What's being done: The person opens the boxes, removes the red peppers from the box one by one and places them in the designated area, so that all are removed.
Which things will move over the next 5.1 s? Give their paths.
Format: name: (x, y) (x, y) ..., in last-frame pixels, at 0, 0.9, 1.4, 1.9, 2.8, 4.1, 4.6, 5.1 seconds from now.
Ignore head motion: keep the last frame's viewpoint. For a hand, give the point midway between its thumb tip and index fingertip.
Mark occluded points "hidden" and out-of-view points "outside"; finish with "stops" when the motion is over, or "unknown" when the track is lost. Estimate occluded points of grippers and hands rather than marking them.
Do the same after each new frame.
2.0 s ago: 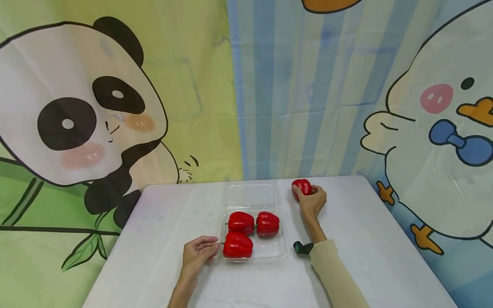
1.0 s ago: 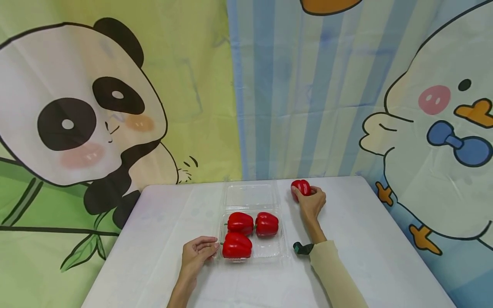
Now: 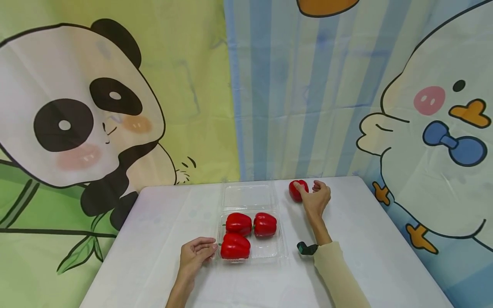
right hand: (304, 183) (290, 187) (282, 193) (278, 202) (272, 208) (265, 218) (263, 222) (262, 223)

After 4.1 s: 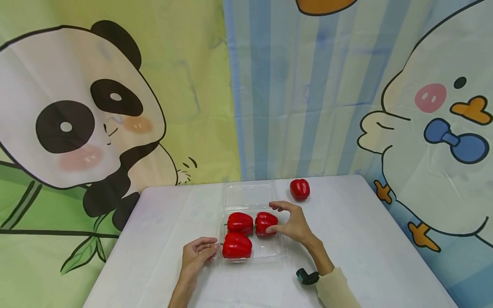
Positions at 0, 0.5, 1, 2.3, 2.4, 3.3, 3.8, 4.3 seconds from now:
right hand: (266, 217) (264, 221) (263, 222) stops

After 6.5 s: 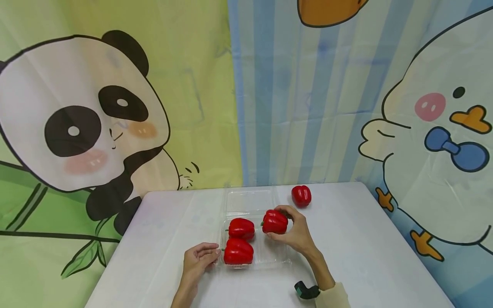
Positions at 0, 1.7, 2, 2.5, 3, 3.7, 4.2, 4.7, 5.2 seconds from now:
red bell pepper: (275, 222) (278, 219) (279, 219) (279, 219) (280, 218) (282, 215) (284, 215) (287, 214) (289, 213)
right hand: (269, 222) (273, 220) (274, 219) (274, 219) (275, 219) (277, 216) (280, 215) (283, 213) (286, 212)

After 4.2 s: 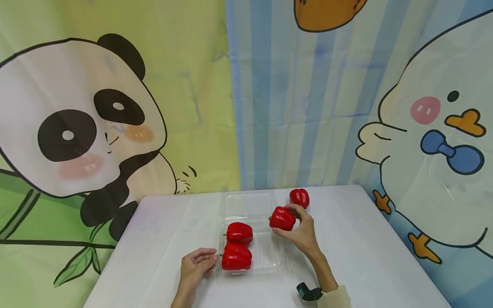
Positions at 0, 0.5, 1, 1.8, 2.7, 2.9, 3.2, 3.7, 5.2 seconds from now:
red bell pepper: (283, 219) (285, 217) (288, 217) (290, 217) (294, 215) (296, 215) (299, 214) (304, 215) (319, 214)
right hand: (279, 218) (281, 217) (284, 215) (287, 216) (292, 214) (293, 214) (296, 213) (301, 213) (319, 212)

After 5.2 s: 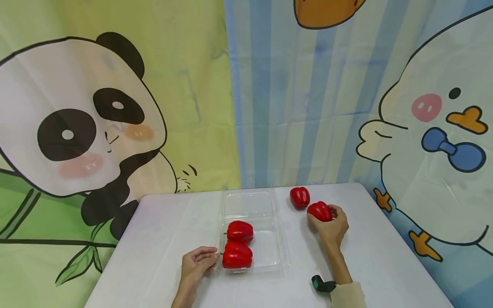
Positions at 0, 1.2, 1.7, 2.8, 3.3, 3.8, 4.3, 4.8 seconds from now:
red bell pepper: (320, 212) (327, 200) (326, 199) stops
right hand: (320, 210) (328, 199) (328, 197) (325, 196) (325, 196) (326, 196) (329, 191) (317, 188)

